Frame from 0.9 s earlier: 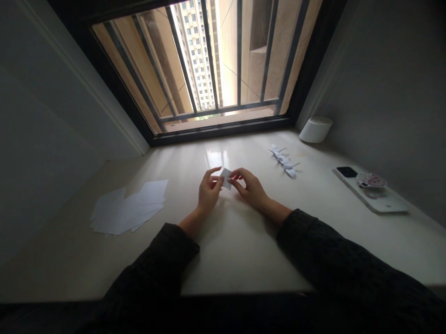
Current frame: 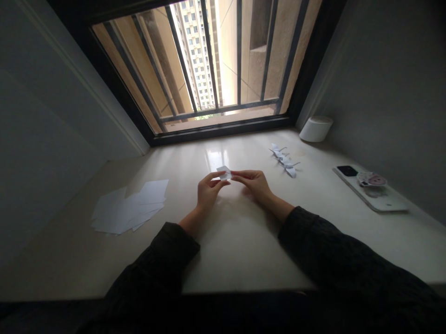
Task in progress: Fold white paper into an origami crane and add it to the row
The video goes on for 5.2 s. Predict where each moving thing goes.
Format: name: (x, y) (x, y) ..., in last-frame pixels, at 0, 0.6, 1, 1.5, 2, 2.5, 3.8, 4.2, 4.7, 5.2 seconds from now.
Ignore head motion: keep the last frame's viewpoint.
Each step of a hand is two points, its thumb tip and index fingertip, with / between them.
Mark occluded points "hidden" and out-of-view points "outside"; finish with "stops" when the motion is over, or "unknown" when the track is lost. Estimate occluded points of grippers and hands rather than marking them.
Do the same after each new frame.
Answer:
left hand: (230, 181)/(225, 173) (223, 176)/(223, 175) (224, 176)/(222, 174) (224, 177)/(222, 175) (227, 179)/(215, 174) (225, 177)/(214, 173) (223, 174)/(225, 178) (223, 175)/(227, 179) stops

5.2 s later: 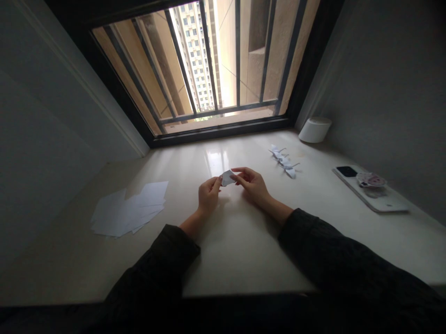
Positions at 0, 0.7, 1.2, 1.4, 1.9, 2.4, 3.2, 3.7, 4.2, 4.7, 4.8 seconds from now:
left hand: (222, 178)/(227, 183) (217, 174)/(224, 177) (230, 184)/(223, 167) (229, 184)/(223, 169) (233, 188)/(233, 178) (234, 190)/(234, 182) (229, 188)/(228, 184) (224, 184)/(225, 181) (227, 186)/(222, 169) (225, 182)/(223, 174) (224, 182)/(223, 174)
right hand: (233, 177)/(232, 171) (233, 181)/(228, 179) (229, 185)/(232, 185) (229, 185)/(233, 184) (235, 183)/(232, 175) (235, 183)/(229, 180) (235, 179)/(237, 178) (231, 184)/(229, 175) (233, 181)/(230, 177) (233, 182)/(229, 181) (233, 182)/(229, 180)

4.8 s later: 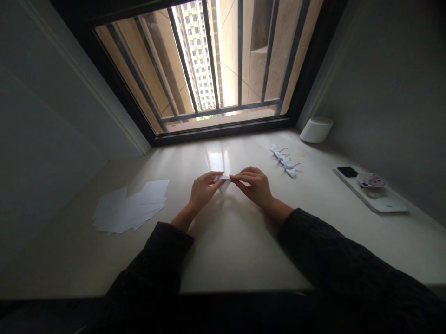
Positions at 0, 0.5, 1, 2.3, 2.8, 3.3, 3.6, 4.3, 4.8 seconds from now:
small folded white paper: (224, 183) (221, 179) (225, 180) (230, 184) (232, 176) (228, 180) (230, 182) (233, 189) (234, 191)
left hand: (225, 181)/(224, 173) (221, 176)/(220, 168) (227, 183)/(227, 172) (228, 186)/(229, 179) (228, 185)/(225, 171) (227, 181)/(227, 173) (227, 180)/(228, 175) (232, 185)/(234, 183) (233, 186)/(235, 184)
right hand: (234, 181)/(229, 179) (233, 178)/(231, 169) (230, 184)/(229, 173) (231, 181)/(228, 177) (235, 175)/(234, 170) (232, 179)/(231, 174) (232, 180)/(229, 171) (228, 184)/(226, 177) (228, 185)/(226, 180)

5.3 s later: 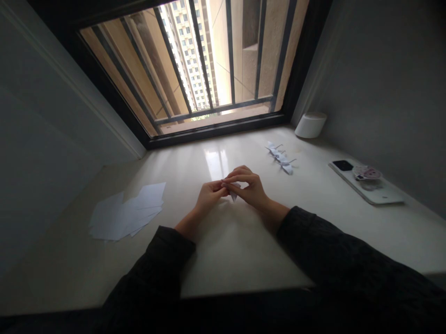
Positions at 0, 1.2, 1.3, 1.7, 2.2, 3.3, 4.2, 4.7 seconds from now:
small folded white paper: (232, 192) (227, 182) (227, 182) (227, 185) (226, 185) (226, 180) stops
left hand: (232, 187)/(234, 187) (225, 182)/(226, 175) (225, 182)/(225, 176) (227, 183)/(228, 177) (225, 182)/(226, 177) (223, 182)/(222, 178) (223, 181)/(222, 178) (226, 182)/(221, 173)
right hand: (225, 185)/(223, 182) (230, 181)/(227, 176) (231, 181)/(227, 177) (229, 183)/(223, 180) (229, 185)/(221, 180) (230, 180)/(232, 177) (229, 179)/(228, 176) (229, 176)/(228, 173)

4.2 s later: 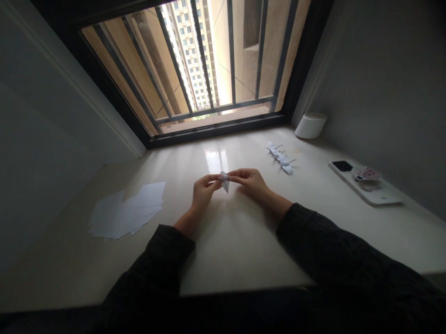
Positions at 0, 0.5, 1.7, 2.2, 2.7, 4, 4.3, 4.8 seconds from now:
left hand: (223, 180)/(222, 178) (226, 181)/(221, 172) (220, 176)/(222, 176) (216, 173)/(216, 174) (215, 172)/(216, 172) (213, 171)/(215, 174) (213, 171)/(216, 170) (220, 175)/(222, 175)
right hand: (229, 179)/(228, 175) (229, 175)/(228, 172) (226, 179)/(225, 182) (223, 183)/(223, 185) (223, 181)/(222, 183) (219, 189)/(217, 180) (223, 182)/(222, 174) (223, 183)/(223, 172)

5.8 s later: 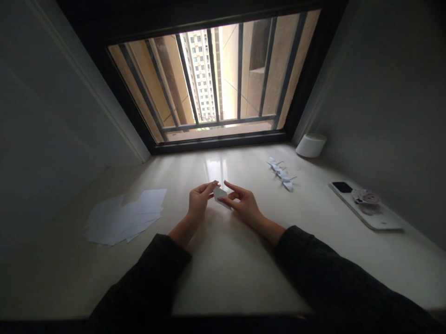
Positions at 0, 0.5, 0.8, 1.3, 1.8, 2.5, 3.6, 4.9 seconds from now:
small folded white paper: (221, 194) (221, 193) (231, 187) (223, 187) (224, 189) (219, 187) (219, 187) (219, 192)
left hand: (217, 182)/(218, 184) (213, 181)/(217, 180) (228, 191)/(230, 190) (221, 186)/(225, 187) (220, 187)/(223, 187) (215, 184)/(218, 185) (224, 192)/(221, 180) (227, 200)/(225, 191)
right hand: (221, 199)/(225, 181) (224, 197)/(225, 193) (235, 189)/(232, 186) (226, 196)/(224, 183) (231, 188)/(230, 183) (226, 199)/(224, 190) (232, 189)/(232, 189) (231, 192)/(230, 188)

